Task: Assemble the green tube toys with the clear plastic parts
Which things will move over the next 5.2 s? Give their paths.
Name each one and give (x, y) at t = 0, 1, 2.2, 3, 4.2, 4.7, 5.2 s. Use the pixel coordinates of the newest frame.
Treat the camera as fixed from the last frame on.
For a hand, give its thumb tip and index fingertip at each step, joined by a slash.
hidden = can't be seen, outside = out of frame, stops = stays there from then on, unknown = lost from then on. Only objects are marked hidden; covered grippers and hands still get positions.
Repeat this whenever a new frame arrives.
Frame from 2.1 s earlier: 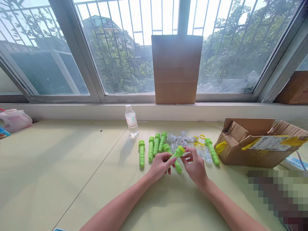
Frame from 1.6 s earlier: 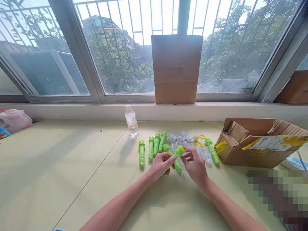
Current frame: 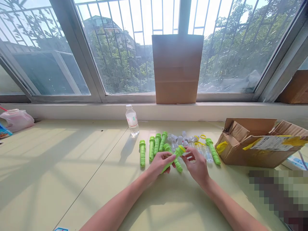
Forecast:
left hand: (177, 155)/(177, 163) (176, 154)/(175, 160) (175, 153)/(171, 166) (178, 157)/(172, 168) (178, 156)/(175, 167) stops

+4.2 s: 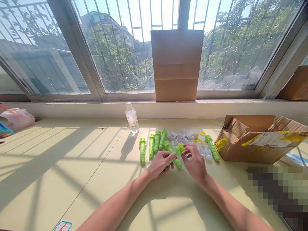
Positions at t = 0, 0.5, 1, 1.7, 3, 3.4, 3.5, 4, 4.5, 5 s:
left hand: (177, 152)/(174, 164) (177, 152)/(176, 164) (176, 152)/(175, 164) (174, 157)/(173, 151) (176, 155)/(174, 155) (176, 154)/(175, 156) stops
right hand: (182, 151)/(183, 152) (183, 152)/(183, 150) (183, 152)/(184, 152) (183, 150)/(186, 149) (183, 151)/(186, 149) (182, 150)/(186, 149) (182, 150)/(186, 149) (181, 150)/(186, 149) (183, 150)/(184, 146) (181, 152)/(180, 142)

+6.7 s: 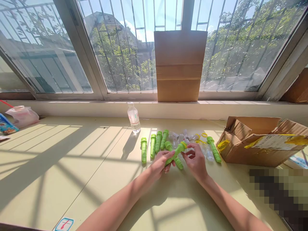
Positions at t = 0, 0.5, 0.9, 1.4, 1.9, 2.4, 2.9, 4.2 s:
left hand: (176, 151)/(176, 161) (177, 152)/(177, 162) (178, 158)/(175, 156) (176, 157)/(174, 155) (177, 155)/(174, 156) (178, 154)/(175, 158) (179, 153)/(174, 158) (177, 158)/(174, 154)

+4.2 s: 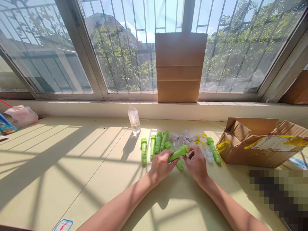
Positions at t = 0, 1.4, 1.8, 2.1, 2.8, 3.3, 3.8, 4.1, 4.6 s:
left hand: (177, 159)/(174, 154) (179, 157)/(175, 158) (179, 157)/(175, 160) (179, 157)/(175, 160) (179, 155)/(176, 161) (177, 158)/(176, 154) (178, 157)/(176, 158) (177, 155)/(176, 158) (180, 155)/(177, 160)

